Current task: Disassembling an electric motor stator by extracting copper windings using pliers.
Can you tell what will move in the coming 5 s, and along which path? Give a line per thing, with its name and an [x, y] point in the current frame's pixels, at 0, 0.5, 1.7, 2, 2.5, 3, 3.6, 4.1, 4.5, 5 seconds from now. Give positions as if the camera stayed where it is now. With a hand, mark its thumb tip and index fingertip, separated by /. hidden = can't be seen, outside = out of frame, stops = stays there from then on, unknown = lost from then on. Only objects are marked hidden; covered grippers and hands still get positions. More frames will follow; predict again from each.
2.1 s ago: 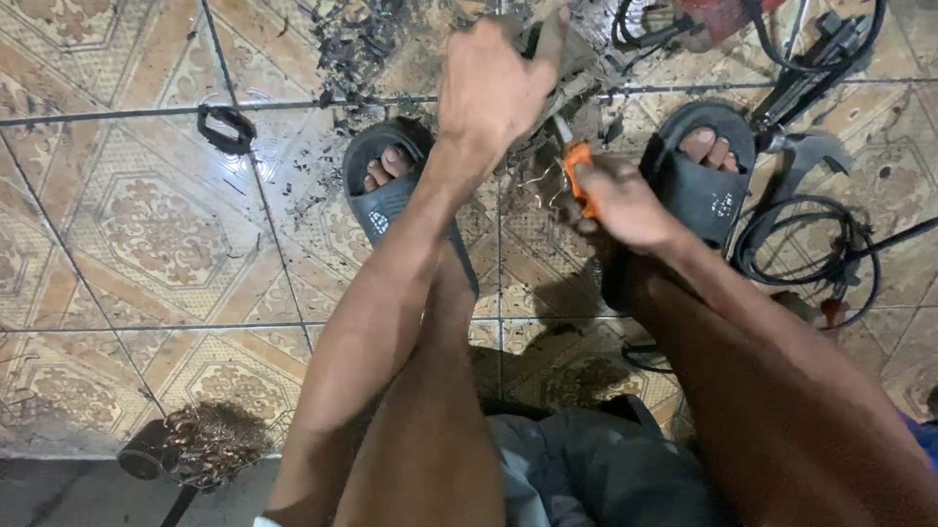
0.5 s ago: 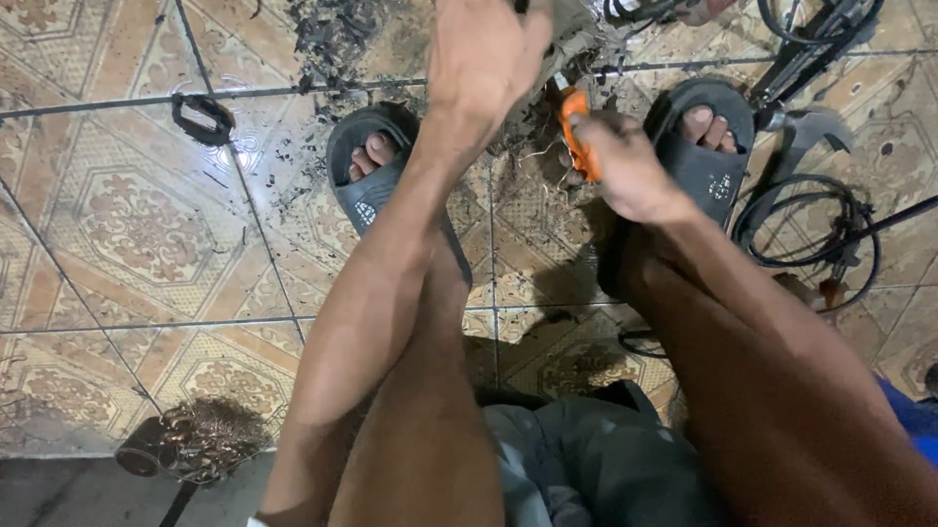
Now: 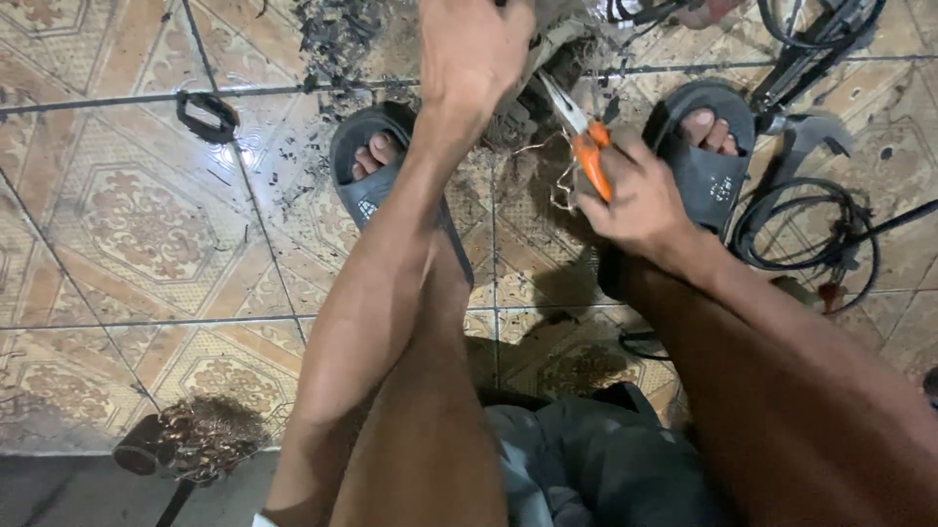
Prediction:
orange-handled needle-nose pliers: [585, 142] [599, 168] [589, 166] [582, 173] [568, 145] [557, 148] [591, 124] [613, 116] [608, 137] [588, 141]
gray metal motor stator: [531, 51] [523, 69] [477, 72] [472, 69] [483, 65] [490, 66] [506, 61] [507, 59] [505, 60] [496, 60]
left hand: outside [539, 39]/outside [455, 12]/[407, 5] [474, 19]/[444, 22] [484, 5]/[449, 10] [504, 13]/outside [546, 35]/outside [543, 32]/outside [540, 30]/outside [522, 27]/outside
right hand: [585, 182]/[582, 154] [598, 204]/[608, 204] [610, 177]/[590, 190] [601, 183]/[584, 204] [573, 181]/[567, 170] [571, 193]/[571, 166] [603, 135]/[598, 157] [629, 114]/[612, 125] [617, 175]/[621, 155] [593, 161]/[596, 182]

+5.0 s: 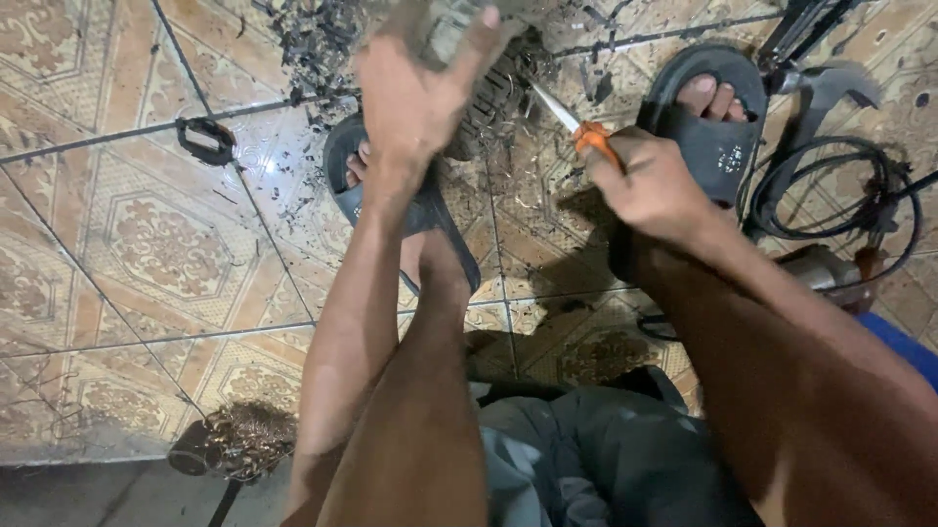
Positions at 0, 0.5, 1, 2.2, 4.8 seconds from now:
orange-handled needle-nose pliers: [586, 136] [594, 136] [579, 113] [537, 99] [590, 64]
gray metal motor stator: [472, 66] [490, 59] [488, 65] [489, 65] [497, 7]
left hand: [490, 34]/[447, 3] [521, 38]/outside [513, 42]/outside [524, 25]/outside outside
right hand: [590, 157]/[597, 178] [592, 134]/[591, 151] [577, 107]/[557, 121] [553, 149]/[564, 103] [678, 78]/[649, 54]

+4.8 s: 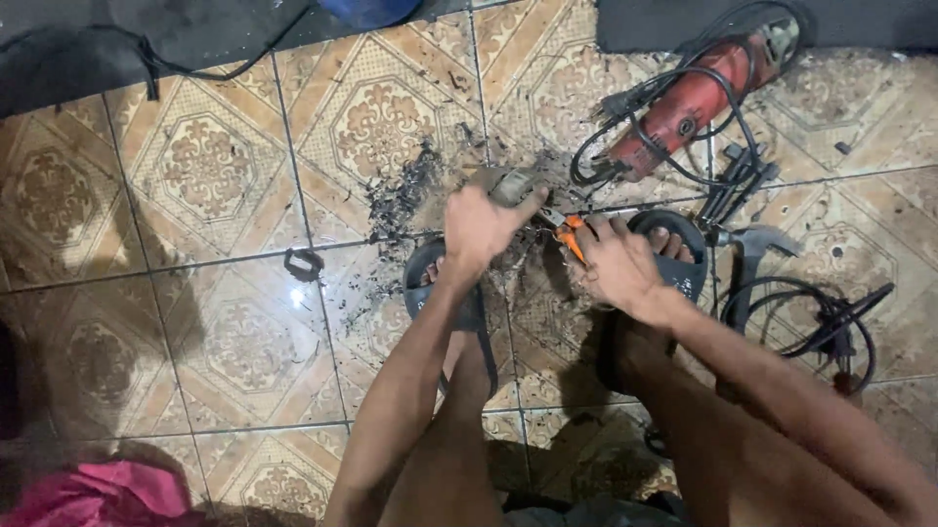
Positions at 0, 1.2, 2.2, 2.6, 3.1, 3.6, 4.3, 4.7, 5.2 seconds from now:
orange-handled needle-nose pliers: [567, 231] [562, 238] [561, 239] [557, 242] [576, 245] [564, 238] [578, 264] [601, 250] [611, 252]
left hand: [552, 189]/[498, 197] [553, 198]/[500, 199] [547, 195]/[494, 201] [554, 198]/[492, 202] [559, 194]/[495, 217] [540, 200]/[489, 210] [549, 184]/[504, 197] [540, 180]/[514, 164] [507, 204]/[484, 206]
right hand: [623, 239]/[603, 226] [610, 255]/[613, 241] [578, 263]/[582, 257] [575, 265]/[571, 262] [573, 235]/[576, 247] [585, 267]/[583, 248] [584, 289]/[597, 273] [604, 257]/[615, 251] [607, 243]/[620, 243]

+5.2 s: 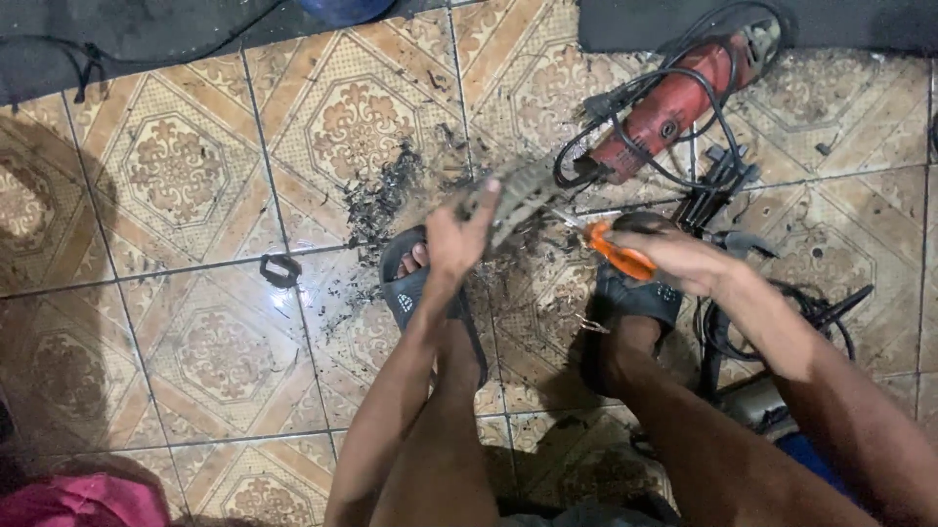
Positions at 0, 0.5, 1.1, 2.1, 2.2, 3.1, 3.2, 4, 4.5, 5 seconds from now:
orange-handled needle-nose pliers: [604, 242] [561, 264] [557, 266] [545, 253] [534, 247] [541, 274] [549, 283] [567, 296] [564, 288] [558, 276]
gray metal motor stator: [506, 205] [481, 209] [480, 215] [482, 206] [483, 201] [479, 201] [483, 205] [480, 198] [472, 211] [470, 194]
left hand: [495, 194]/[473, 196] [459, 199]/[444, 236] [462, 197]/[442, 236] [468, 197]/[446, 234] [471, 189]/[448, 233] [470, 177]/[455, 231] [478, 176]/[457, 235] [501, 185]/[474, 189] [484, 181]/[465, 190] [492, 162]/[468, 153]
right hand: [599, 233]/[613, 232] [571, 255]/[561, 264] [561, 258]/[562, 274] [559, 274]/[565, 273] [576, 237]/[564, 254] [535, 300]/[550, 292] [547, 315]/[553, 301] [581, 295]/[578, 302] [569, 282]/[580, 303] [578, 279]/[553, 286]

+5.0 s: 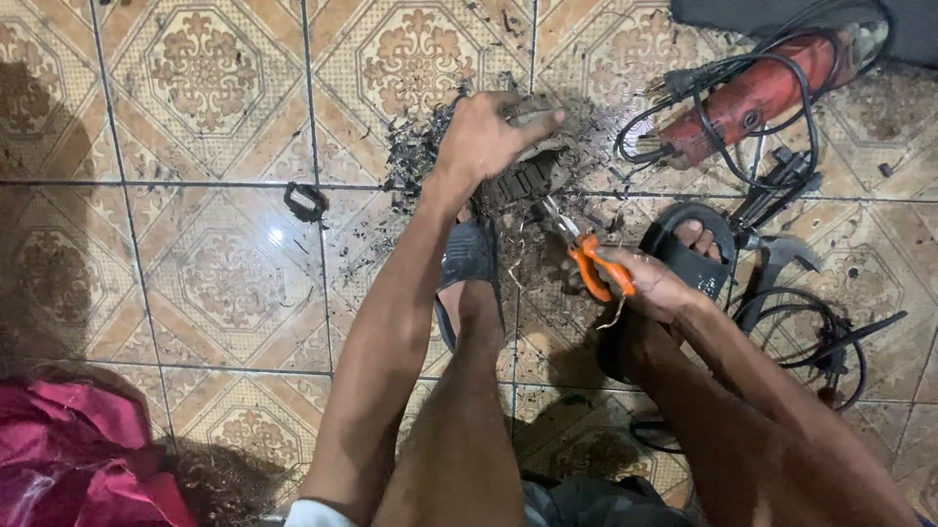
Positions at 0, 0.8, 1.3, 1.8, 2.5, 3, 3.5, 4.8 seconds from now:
orange-handled needle-nose pliers: [585, 253] [577, 244] [583, 242] [576, 235] [577, 235] [576, 228] [581, 234] [576, 222]
gray metal motor stator: [520, 149] [532, 146] [542, 156] [541, 153] [544, 153] [543, 149] [548, 145] [555, 146]
left hand: [559, 117]/[521, 105] [569, 127]/[540, 117] [582, 138]/[545, 110] [578, 134]/[535, 113] [581, 134]/[538, 114] [580, 128]/[533, 114] [582, 126]/[539, 107] [584, 138]/[542, 118]
right hand: [606, 259]/[576, 263] [577, 271]/[576, 255] [586, 237]/[575, 248] [580, 257]/[593, 259] [579, 254]/[586, 247] [576, 252]/[578, 241] [597, 234]/[573, 234] [581, 215]/[565, 219]

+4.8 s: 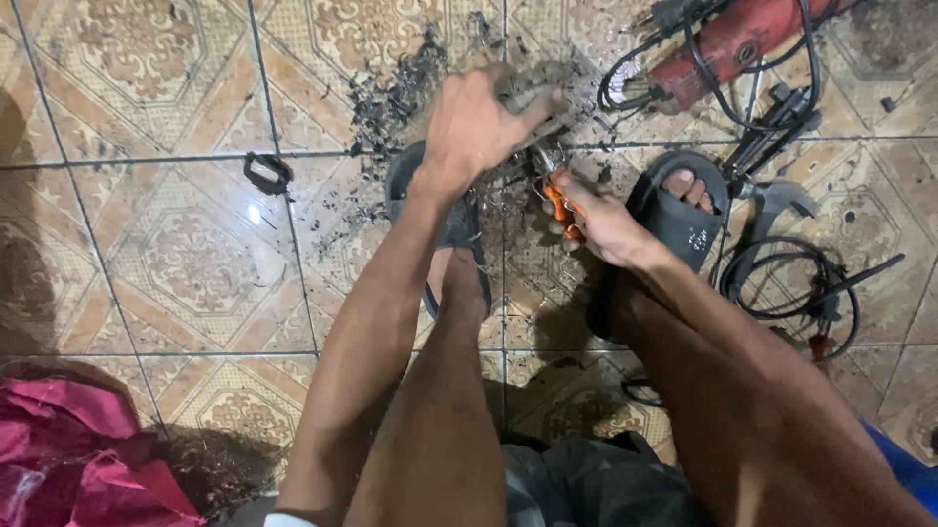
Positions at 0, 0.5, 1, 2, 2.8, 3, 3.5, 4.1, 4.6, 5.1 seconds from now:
orange-handled needle-nose pliers: [557, 190] [553, 200] [556, 184] [563, 190] [574, 191] [598, 215] [624, 224] [587, 202] [592, 196] [587, 188]
left hand: [558, 100]/[513, 78] [557, 94]/[515, 89] [556, 90]/[522, 91] [568, 93]/[512, 65] [567, 93]/[527, 103] [563, 91]/[534, 82] [560, 108]/[532, 72] [562, 100]/[539, 91] [561, 105]/[542, 97] [567, 102]/[530, 77]
right hand: [561, 183]/[545, 187] [556, 189]/[568, 215] [554, 199]/[562, 184] [561, 176]/[549, 181] [575, 209]/[586, 207] [599, 206]/[596, 206] [628, 220]/[616, 234] [582, 201]/[573, 205] [594, 199]/[579, 201] [595, 213]/[595, 208]

